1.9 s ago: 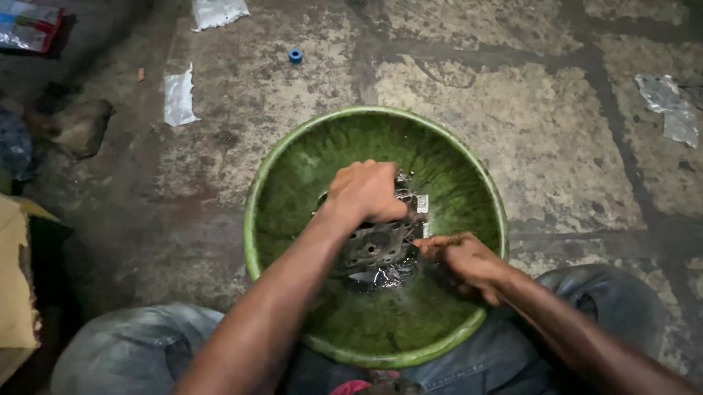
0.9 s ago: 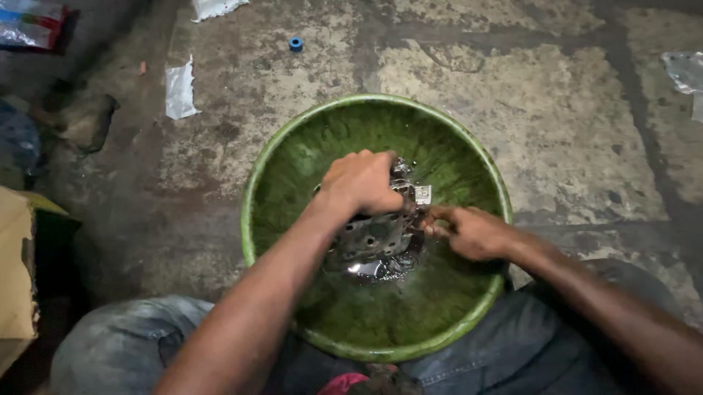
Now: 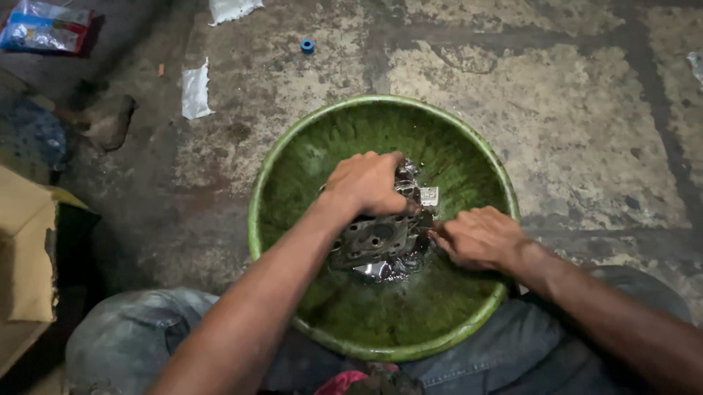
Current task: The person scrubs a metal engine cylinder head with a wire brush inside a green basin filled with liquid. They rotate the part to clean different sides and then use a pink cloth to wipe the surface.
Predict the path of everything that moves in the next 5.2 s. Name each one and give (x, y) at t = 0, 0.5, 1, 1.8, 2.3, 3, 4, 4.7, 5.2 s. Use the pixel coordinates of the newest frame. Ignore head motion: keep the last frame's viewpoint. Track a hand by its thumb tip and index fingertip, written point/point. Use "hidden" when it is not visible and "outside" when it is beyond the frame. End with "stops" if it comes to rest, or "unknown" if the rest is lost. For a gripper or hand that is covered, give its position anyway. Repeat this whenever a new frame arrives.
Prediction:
thin metal scraping tool: (427, 230) (425, 231) (428, 231) (425, 233) (421, 235) (423, 231) (421, 213) (430, 210) (426, 207)
left hand: (410, 212)/(394, 167) (410, 213)/(394, 164) (407, 208)/(396, 168) (407, 210)/(392, 172) (406, 210)/(390, 176) (407, 211)/(393, 175) (416, 209)/(394, 167) (423, 205)/(395, 171) (422, 206)/(396, 168)
right hand: (434, 237)/(448, 236) (432, 240)/(440, 238) (431, 240)/(448, 241) (427, 238)/(443, 240) (421, 239)/(436, 241) (427, 233)/(446, 242) (444, 229)/(430, 207) (441, 214)/(463, 226) (434, 216)/(432, 211)

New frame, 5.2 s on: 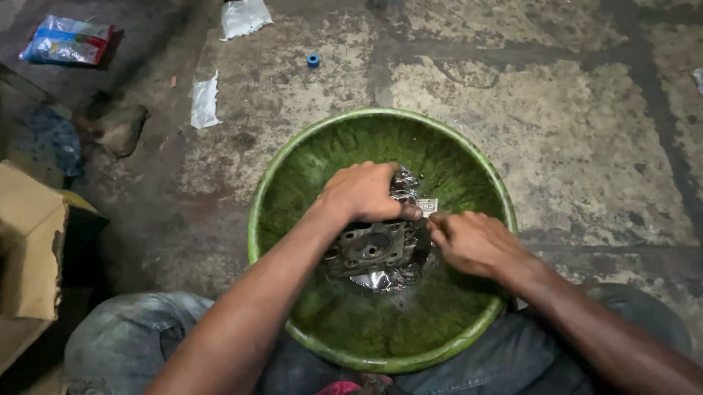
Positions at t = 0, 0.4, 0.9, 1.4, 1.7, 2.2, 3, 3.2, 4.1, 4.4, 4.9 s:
thin metal scraping tool: (425, 219) (429, 220) (427, 217) (423, 220) (423, 217) (423, 215) (421, 217) (430, 222) (437, 212) (433, 211) (424, 211)
left hand: (418, 219)/(396, 180) (417, 216)/(393, 169) (418, 216)/(392, 172) (414, 216)/(394, 171) (414, 217)/(395, 182) (415, 217)/(391, 185) (413, 210)/(395, 179) (412, 206)/(391, 175) (411, 207)/(392, 177) (409, 206)/(389, 180) (406, 203)/(390, 180)
right hand: (432, 228)/(431, 224) (443, 222)/(447, 220) (441, 220)/(443, 216) (430, 230)/(438, 219) (425, 224)/(428, 226) (429, 219)/(431, 221) (428, 227)/(441, 230) (444, 227)/(452, 234) (444, 214)/(460, 227) (441, 211)/(457, 229) (427, 214)/(445, 228)

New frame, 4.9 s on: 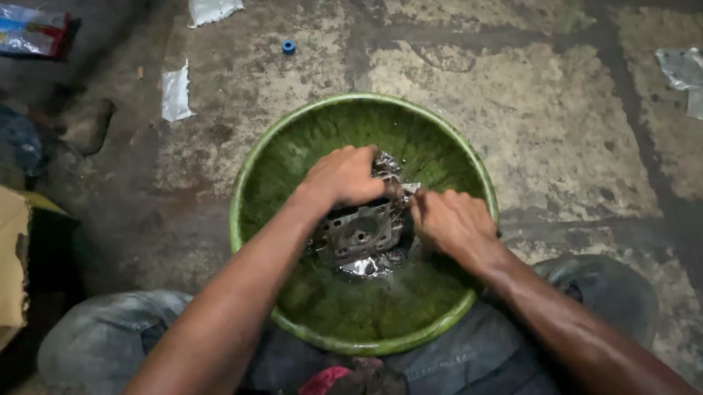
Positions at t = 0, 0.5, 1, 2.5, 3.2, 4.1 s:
metal engine cylinder head: (360, 219) (359, 219) (359, 221) (354, 200) (357, 179) (356, 182)
thin metal scraping tool: (409, 195) (405, 199) (406, 196) (412, 181) (414, 187) (411, 197)
left hand: (391, 188)/(373, 166) (393, 195)/(371, 169) (395, 193)/(371, 167) (377, 171)/(348, 132) (398, 168)/(357, 114) (342, 201)/(346, 187)
right hand: (412, 199)/(430, 211) (414, 208)/(425, 213) (417, 201)/(433, 213) (411, 185)/(403, 191) (420, 195)/(422, 189) (416, 201)/(430, 212)

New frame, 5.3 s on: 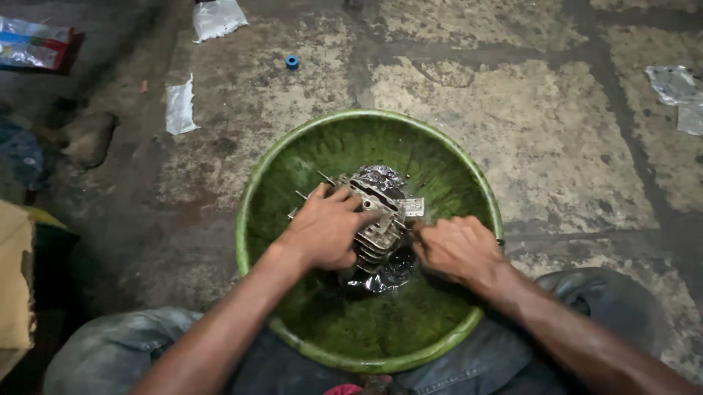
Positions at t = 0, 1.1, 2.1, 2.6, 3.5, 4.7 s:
right hand: (411, 238)/(429, 240) (411, 237)/(420, 235) (414, 237)/(419, 240) (404, 232)/(410, 238) (407, 237)/(413, 237) (409, 233)/(417, 236)

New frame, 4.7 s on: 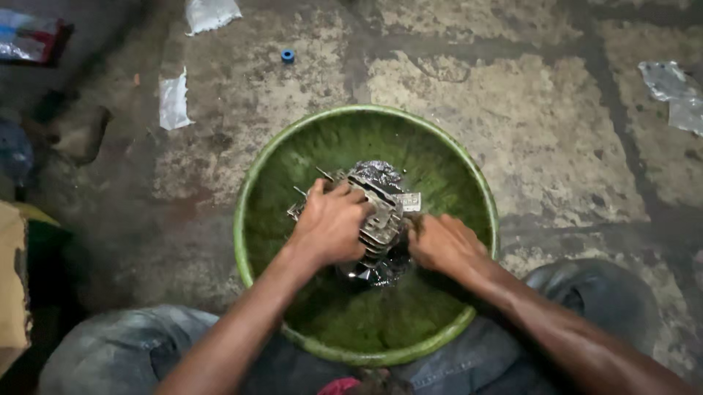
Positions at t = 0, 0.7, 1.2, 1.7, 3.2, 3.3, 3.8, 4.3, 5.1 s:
metal engine cylinder head: (358, 217) (358, 219) (359, 221) (355, 224) (351, 231) (352, 232) (353, 230) (353, 226) (356, 225)
thin metal scraping tool: (405, 222) (404, 223) (396, 230) (395, 233) (386, 245) (393, 245) (399, 237) (397, 236) (407, 218)
left hand: (350, 241)/(371, 213) (351, 247)/(370, 215) (346, 257)/(366, 219) (349, 261)/(366, 222) (326, 274)/(348, 242) (321, 270)/(347, 240) (333, 266)/(350, 234) (334, 260)/(361, 227) (342, 241)/(365, 214)
right hand: (410, 227)/(417, 230) (421, 233)/(414, 220) (400, 232)/(414, 252) (405, 240)/(410, 245) (392, 254)/(392, 254) (398, 251)/(393, 244) (412, 249)/(415, 228) (396, 238)/(403, 233) (408, 226)/(407, 215)

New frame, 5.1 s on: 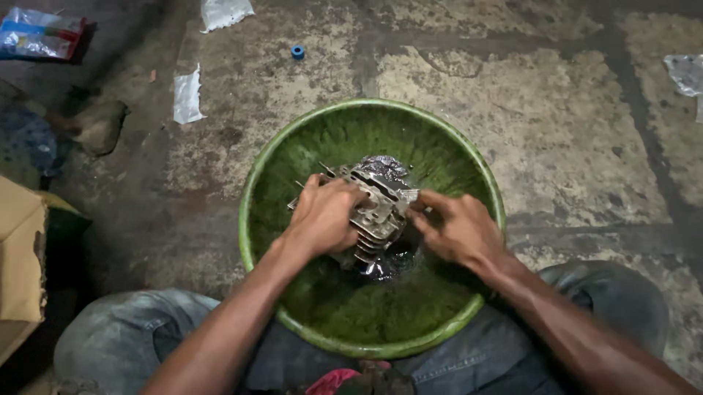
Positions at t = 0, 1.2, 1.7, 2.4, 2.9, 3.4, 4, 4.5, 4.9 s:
metal engine cylinder head: (360, 214) (360, 212) (358, 225) (365, 229) (371, 231) (368, 227) stops
thin metal scraping tool: (411, 208) (415, 205) (427, 196) (422, 208) (420, 212) stops
left hand: (346, 229)/(370, 204) (350, 226)/(368, 203) (365, 196)/(377, 190) (375, 213)/(392, 188) (407, 233)/(403, 185) (403, 230)/(394, 187) (401, 229)/(400, 185) stops
right hand: (411, 217)/(411, 205) (422, 214)/(426, 204) (434, 205)/(441, 197) (428, 220)/(420, 200) (436, 226)/(422, 210) (427, 227)/(419, 205) (428, 234)/(421, 211) (415, 221)/(409, 208) (431, 221)/(429, 221)

